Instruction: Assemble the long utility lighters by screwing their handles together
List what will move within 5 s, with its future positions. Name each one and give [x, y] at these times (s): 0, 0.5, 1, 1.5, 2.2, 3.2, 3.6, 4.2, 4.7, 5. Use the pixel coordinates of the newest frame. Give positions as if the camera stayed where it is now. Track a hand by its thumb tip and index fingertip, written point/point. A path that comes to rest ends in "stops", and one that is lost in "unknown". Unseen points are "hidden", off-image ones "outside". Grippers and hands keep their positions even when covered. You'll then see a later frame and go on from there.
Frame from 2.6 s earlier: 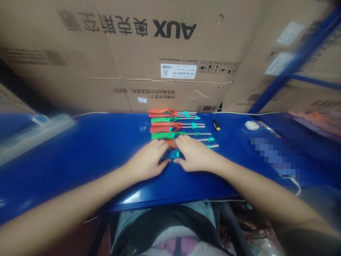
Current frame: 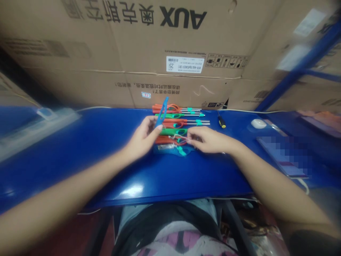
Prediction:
blue utility lighter: [162, 117] [171, 141] [170, 137] [167, 133] [174, 145] [153, 158] [122, 123] [120, 111] stops
orange utility lighter: [166, 140] [166, 140] [166, 140] [166, 140] [166, 140] [166, 140] [172, 140] [171, 148] [175, 146] [174, 147]
metal lighter tube assembly: [184, 139] [190, 135] [194, 133] [187, 143] [194, 133] [231, 116] [239, 125] stops
left hand: [163, 127]/[161, 122] [175, 150]/[172, 143] [171, 145]/[162, 143] [183, 148]/[181, 144] [170, 156]/[173, 141] [135, 159]/[153, 157] [112, 128]/[121, 124] [155, 130]/[157, 123] [171, 151]/[171, 146] [171, 152]/[171, 147]
right hand: [188, 142]/[192, 144] [182, 137]/[190, 142] [193, 132]/[199, 139] [176, 151]/[177, 140] [186, 136]/[189, 138] [228, 118]/[237, 111] [181, 135]/[183, 132] [178, 160]/[181, 148] [177, 156]/[183, 143] [176, 156]/[183, 143]

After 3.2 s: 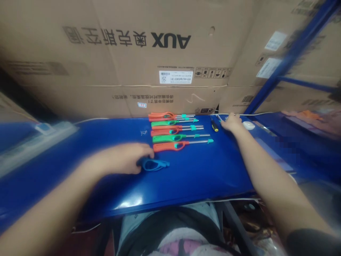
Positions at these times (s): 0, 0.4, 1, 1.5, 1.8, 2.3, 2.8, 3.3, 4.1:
blue utility lighter: [152, 165] [120, 133] [118, 122] stops
orange utility lighter: [172, 146] [168, 146] [167, 154] [170, 151] [169, 152] [173, 154] [174, 154] [172, 152] [171, 142]
metal lighter tube assembly: [223, 120] [229, 128] stops
left hand: [135, 167]/[151, 164] [110, 139]/[119, 134] [152, 138]/[154, 131] [168, 157]/[169, 153] [169, 158]/[169, 153] [171, 159]/[171, 155] [171, 159]/[171, 155] [171, 156]/[175, 151] [168, 147]/[169, 141]
right hand: [220, 122]/[228, 115] [177, 141]/[179, 138] [176, 165]/[178, 153] [174, 161]/[179, 149] [173, 162]/[180, 149] [176, 161]/[181, 152] [176, 160]/[179, 153] [174, 159]/[176, 152] [181, 127]/[183, 143]

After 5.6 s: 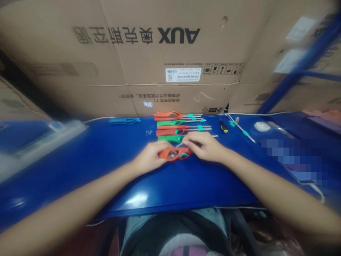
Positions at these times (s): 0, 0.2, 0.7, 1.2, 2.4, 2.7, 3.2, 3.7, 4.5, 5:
orange utility lighter: [173, 154] [169, 148] [161, 134] [166, 141] [168, 154] [158, 153] [120, 131] [125, 123] [122, 124] [122, 124]
green utility lighter: [173, 139] [173, 139] [173, 139] [173, 139] [173, 139] [173, 139] [172, 140] [173, 149] [179, 154] [178, 154]
metal lighter tube assembly: [185, 143] [190, 139] [195, 129] [180, 150] [227, 117] [229, 118] [238, 129] stops
left hand: [174, 156]/[175, 153] [171, 150]/[170, 149] [157, 140]/[153, 142] [180, 155]/[178, 152] [160, 160]/[167, 153] [147, 158]/[156, 156] [111, 138]/[118, 134] [124, 127]/[125, 120] [177, 158]/[179, 150] [176, 158]/[177, 151]
right hand: [185, 143]/[183, 146] [188, 139]/[188, 144] [196, 127]/[197, 135] [174, 159]/[176, 148] [223, 118]/[226, 118] [227, 120]/[229, 115] [187, 140]/[184, 135] [183, 156]/[189, 151] [183, 160]/[184, 151] [183, 159]/[185, 153]

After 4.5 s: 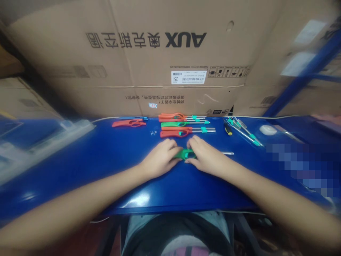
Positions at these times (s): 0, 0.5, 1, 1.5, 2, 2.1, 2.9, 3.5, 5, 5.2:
green utility lighter: [183, 154] [183, 155] [182, 146] [163, 133] [175, 148] [175, 149] [172, 148] [170, 136] [139, 143] [133, 132]
metal lighter tube assembly: hidden hidden hidden [189, 143] [191, 149] [191, 150] [193, 148] [193, 150] hidden [248, 137]
left hand: [181, 159]/[182, 151] [180, 158]/[180, 152] [178, 151]/[180, 146] [172, 145]/[165, 139] [178, 157]/[172, 154] [178, 156]/[172, 155] [176, 153]/[168, 153] [182, 150]/[179, 147] [126, 144]/[131, 139] [125, 137]/[129, 133]
right hand: [187, 161]/[188, 152] [186, 160]/[188, 155] [185, 151]/[188, 147] [188, 144]/[189, 146] [188, 151]/[190, 153] [189, 151]/[191, 153] [195, 149]/[194, 154] [188, 152]/[188, 155] [213, 123]/[210, 120] [194, 141]/[186, 135]

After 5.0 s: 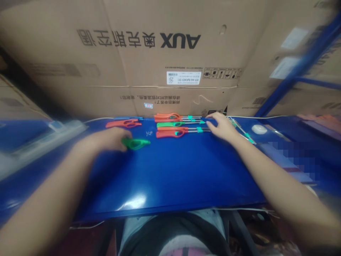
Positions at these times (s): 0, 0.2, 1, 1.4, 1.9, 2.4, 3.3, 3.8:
green utility lighter: [135, 144] [128, 132] [122, 126] stops
red utility lighter: [172, 134] [172, 134] [172, 162] [178, 163] [177, 155] [176, 144] [171, 146] [145, 122]
metal lighter tube assembly: hidden hidden hidden hidden hidden hidden [183, 147] [201, 128]
left hand: [121, 144]/[126, 140] [119, 137]/[123, 134] [151, 135]/[152, 130] [174, 167]/[176, 162] [173, 160]/[175, 155] [171, 147]/[173, 144] [172, 152]/[170, 148] [158, 131]/[151, 130]
right hand: [208, 123]/[205, 120] [189, 141]/[182, 135] [180, 169]/[181, 156] [180, 172]/[184, 158] [180, 161]/[181, 154] [182, 145]/[185, 142] [183, 147]/[186, 150] [194, 128]/[196, 134]

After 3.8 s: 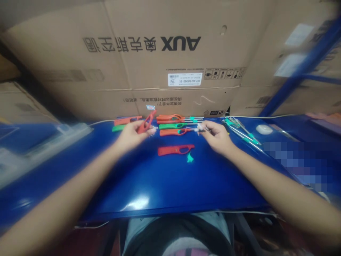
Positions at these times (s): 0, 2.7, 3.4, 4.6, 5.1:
red utility lighter: [147, 123] [127, 134] [123, 134] stops
orange utility lighter: [175, 132] [172, 135] [178, 158] [179, 151] [163, 126]
left hand: [159, 132]/[153, 131] [122, 139]/[125, 135] [172, 166]/[172, 159] [180, 155]/[180, 150] [167, 138]/[167, 137]
right hand: [195, 129]/[198, 135] [180, 139]/[182, 138] [184, 168]/[186, 155] [183, 159]/[186, 148] [185, 149]/[189, 151]

